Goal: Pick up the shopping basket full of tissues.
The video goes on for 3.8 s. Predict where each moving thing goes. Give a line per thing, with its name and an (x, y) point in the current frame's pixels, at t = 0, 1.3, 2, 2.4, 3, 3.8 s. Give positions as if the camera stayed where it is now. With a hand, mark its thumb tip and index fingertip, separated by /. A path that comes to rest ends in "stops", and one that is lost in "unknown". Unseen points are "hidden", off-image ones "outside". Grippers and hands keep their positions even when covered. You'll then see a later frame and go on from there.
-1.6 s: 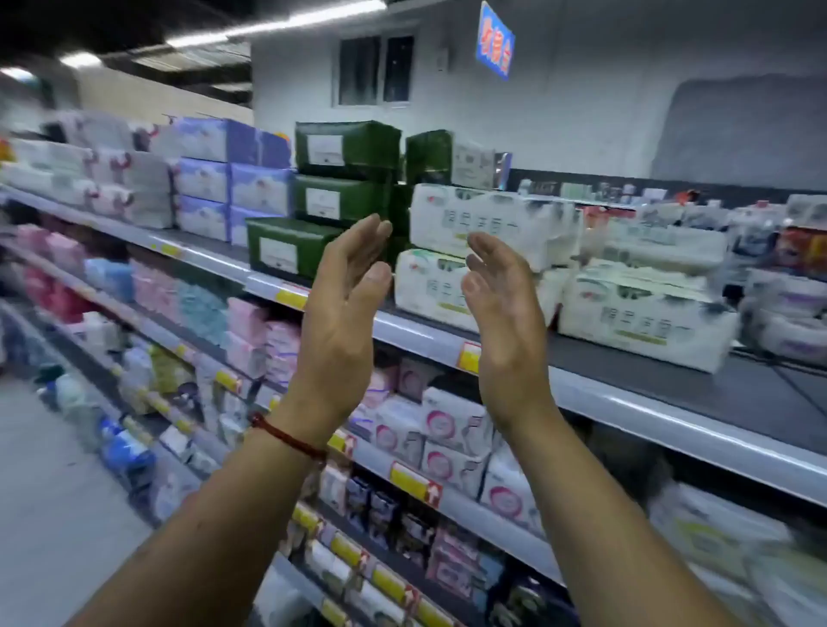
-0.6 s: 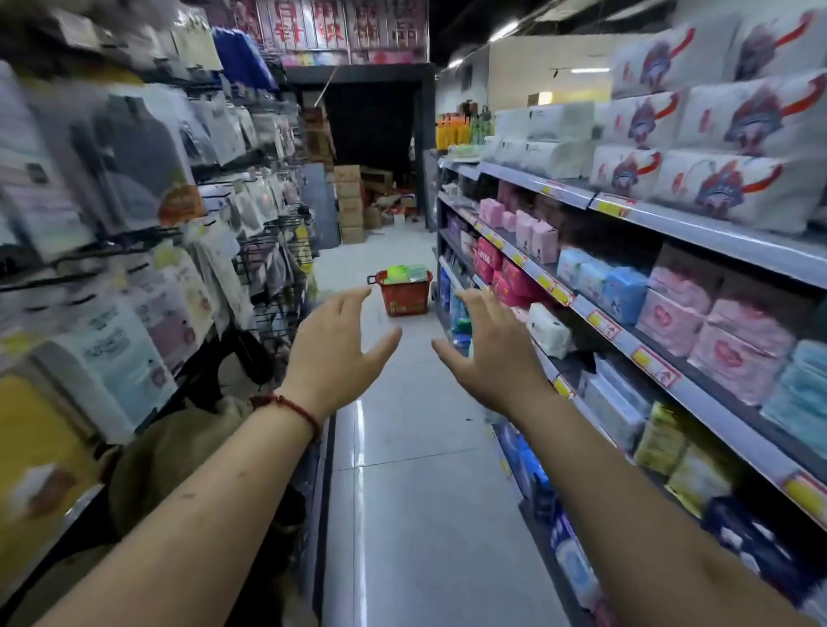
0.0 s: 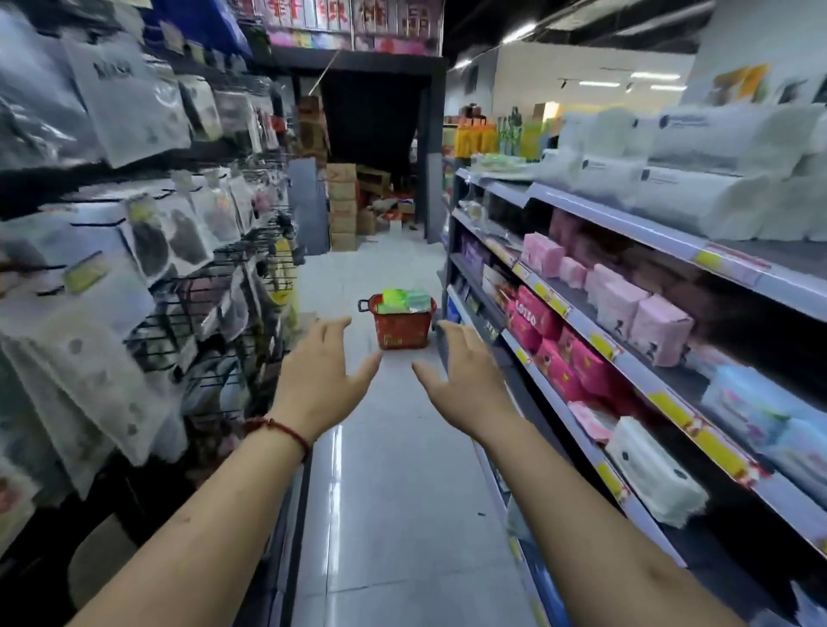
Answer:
left hand: (377, 350)/(347, 316) (366, 218)/(358, 216) (376, 233)/(371, 235) (376, 249)/(372, 252) (376, 294)/(368, 298) (364, 304)/(364, 308)
right hand: (417, 357)/(440, 318) (389, 226)/(400, 223) (413, 239)/(418, 241) (415, 255)/(423, 256) (427, 293)/(434, 295) (420, 293)/(424, 295)

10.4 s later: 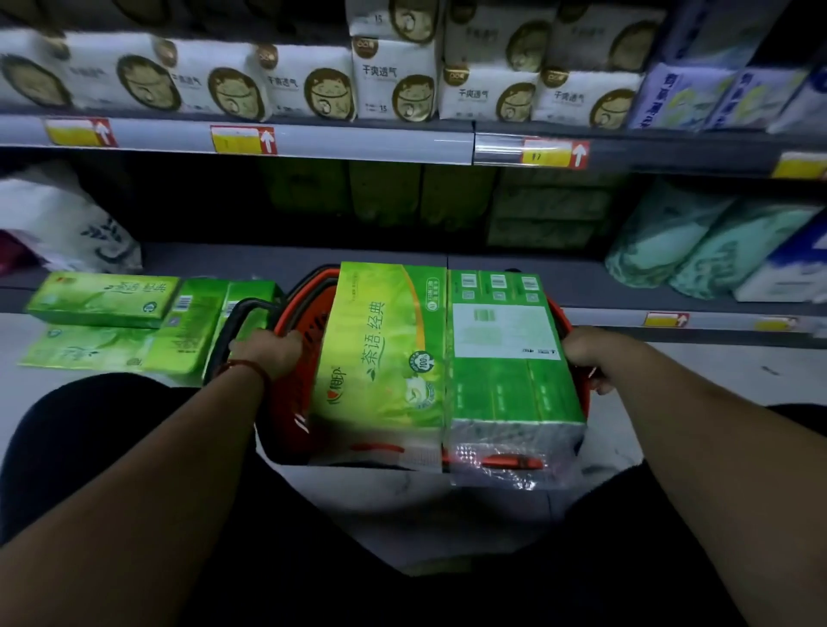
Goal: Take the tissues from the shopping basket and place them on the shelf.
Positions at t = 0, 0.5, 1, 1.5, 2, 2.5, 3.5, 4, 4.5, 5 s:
red shopping basket: (416, 372) (428, 351) (411, 328) stops
dark green tissue multipack with white label: (509, 356) (509, 356) (506, 352) (519, 320) (459, 244) (405, 251) (393, 216) (405, 231) (406, 209) (390, 212)
left hand: (295, 331)/(267, 347) (461, 315)/(453, 289) (462, 307)/(458, 285) (461, 284)/(425, 262) (420, 232)/(427, 238) (404, 236)/(400, 270) (351, 207)/(352, 218) (318, 203)/(331, 222) (279, 173)/(306, 187) (273, 198)/(301, 210)
right hand: (549, 353)/(565, 365) (556, 333)/(547, 337) (507, 304)/(503, 315) (536, 270)/(521, 280) (508, 209)/(483, 222) (493, 225)/(479, 251) (483, 216)/(440, 241) (488, 238)/(479, 223) (482, 252)/(498, 195) (478, 198)/(537, 148)

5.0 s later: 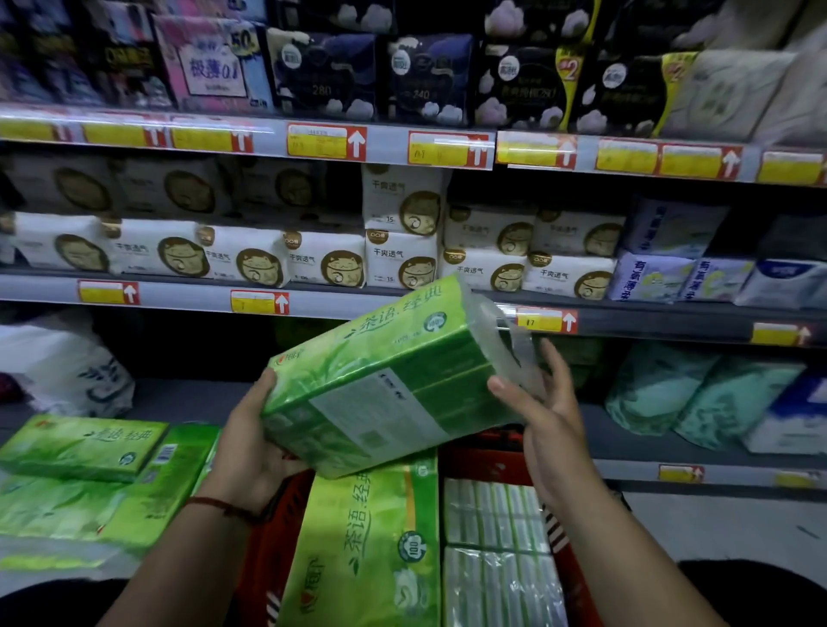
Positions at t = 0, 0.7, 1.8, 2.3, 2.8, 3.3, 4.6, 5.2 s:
dark green tissue multipack with white label: (394, 379) (437, 370) (428, 334) (414, 338) (407, 352) (405, 379) (563, 376) (568, 402)
left hand: (281, 370)/(307, 376) (374, 395)/(337, 355) (411, 419)/(347, 341) (285, 332)/(310, 302) (284, 347)/(301, 353) (323, 375)/(329, 366) (504, 381)/(497, 379) (510, 411)/(509, 413)
right hand: (483, 385)/(534, 332) (520, 426)/(532, 357) (450, 440)/(451, 389) (494, 401)/(524, 343) (525, 365)/(541, 341) (494, 389)/(506, 360) (613, 400)/(617, 381) (615, 434)/(621, 417)

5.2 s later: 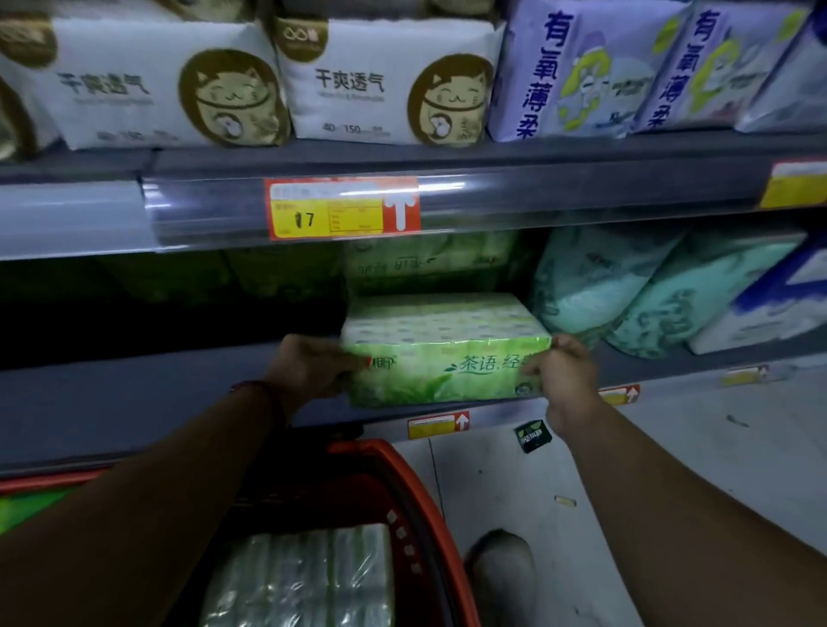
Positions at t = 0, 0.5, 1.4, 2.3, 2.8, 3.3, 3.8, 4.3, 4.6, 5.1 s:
dark green tissue multipack with white label: (446, 349) (439, 345) (385, 386) hidden hidden hidden hidden hidden hidden hidden
lime green tissue multipack: (26, 511) (26, 511) (26, 511) outside outside outside outside outside outside (12, 506)
left hand: (363, 369)/(359, 375) (371, 371)/(360, 385) (295, 389)/(295, 375) outside outside outside unknown
right hand: (525, 375)/(535, 346) (526, 352)/(519, 352) (419, 338)/(451, 306) outside/(113, 589) outside outside unknown

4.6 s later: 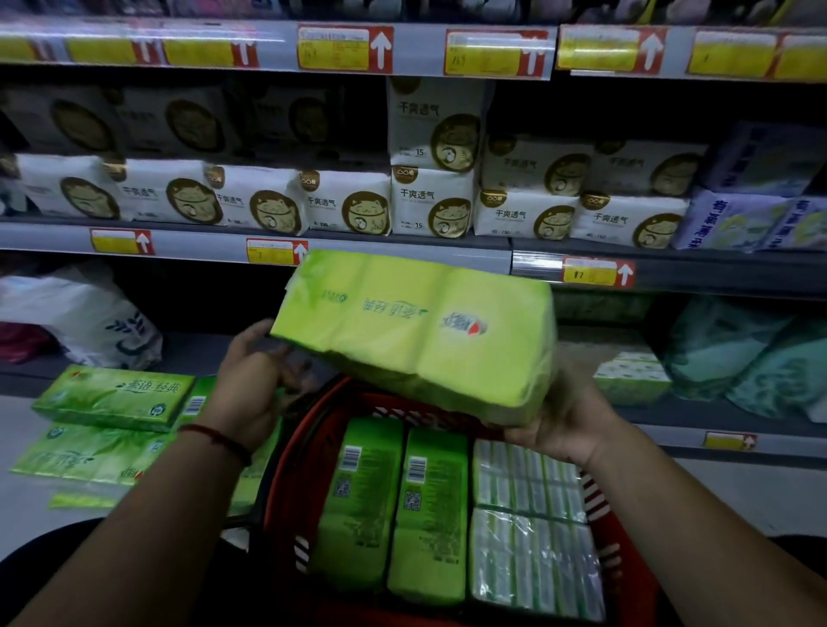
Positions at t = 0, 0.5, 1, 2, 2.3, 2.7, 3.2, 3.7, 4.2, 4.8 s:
lime green tissue multipack: (420, 334) (441, 379) (394, 327) (448, 363) (424, 327) (420, 335) (434, 325) (431, 310) (458, 320) (487, 341)
left hand: (296, 385)/(294, 328) (368, 423)/(355, 337) (296, 322)/(332, 317) (392, 362)/(394, 333) (373, 346)/(378, 329) (387, 328)/(382, 314) (406, 346)/(400, 322) (345, 304)/(364, 305) (383, 305)/(404, 304) (449, 310)/(462, 319)
right hand: (529, 343)/(488, 362) (555, 367)/(507, 407) (520, 333)/(485, 324) (527, 300)/(498, 308) (480, 355)/(485, 309) (480, 337)/(491, 293) (491, 322)/(493, 293) (548, 297)/(504, 315) (514, 334)/(529, 337) (519, 322)/(525, 332)

